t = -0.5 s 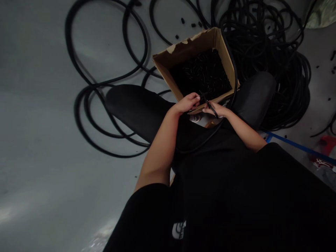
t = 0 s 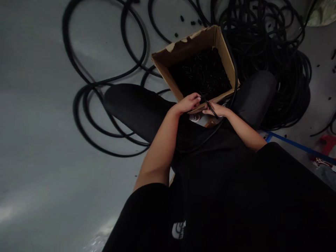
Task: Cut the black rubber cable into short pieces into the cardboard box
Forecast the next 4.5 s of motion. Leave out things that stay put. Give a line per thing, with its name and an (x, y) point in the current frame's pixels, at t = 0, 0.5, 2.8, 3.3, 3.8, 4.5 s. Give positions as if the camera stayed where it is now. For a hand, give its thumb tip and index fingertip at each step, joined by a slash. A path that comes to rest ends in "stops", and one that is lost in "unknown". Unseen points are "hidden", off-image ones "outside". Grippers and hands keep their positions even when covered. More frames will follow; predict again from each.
long black rubber cable: (200, 101) (197, 101) (195, 104) (195, 103) (188, 92) (198, 102)
left hand: (201, 100)/(200, 100) (202, 97)/(197, 100) (201, 102)/(199, 105) (199, 103)/(199, 104) (194, 92)/(192, 94) (200, 103)/(200, 105)

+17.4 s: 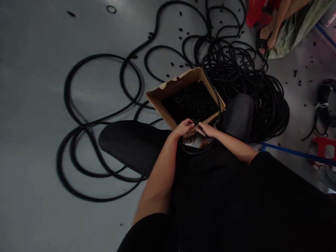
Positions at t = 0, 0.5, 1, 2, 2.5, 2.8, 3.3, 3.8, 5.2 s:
metal scissors: (199, 127) (200, 129) (203, 125) (210, 118) (204, 122) (204, 122) (203, 122) (202, 124) (202, 126)

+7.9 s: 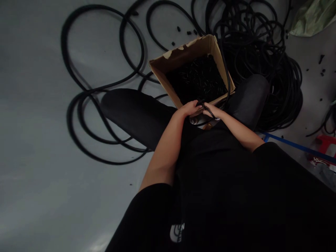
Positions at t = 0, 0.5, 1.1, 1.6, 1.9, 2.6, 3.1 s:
left hand: (201, 107)/(201, 107) (201, 107)/(200, 107) (200, 108)/(200, 107) (200, 103)/(199, 101) (198, 101)/(197, 100) (199, 103)/(200, 102) (200, 103)/(201, 106)

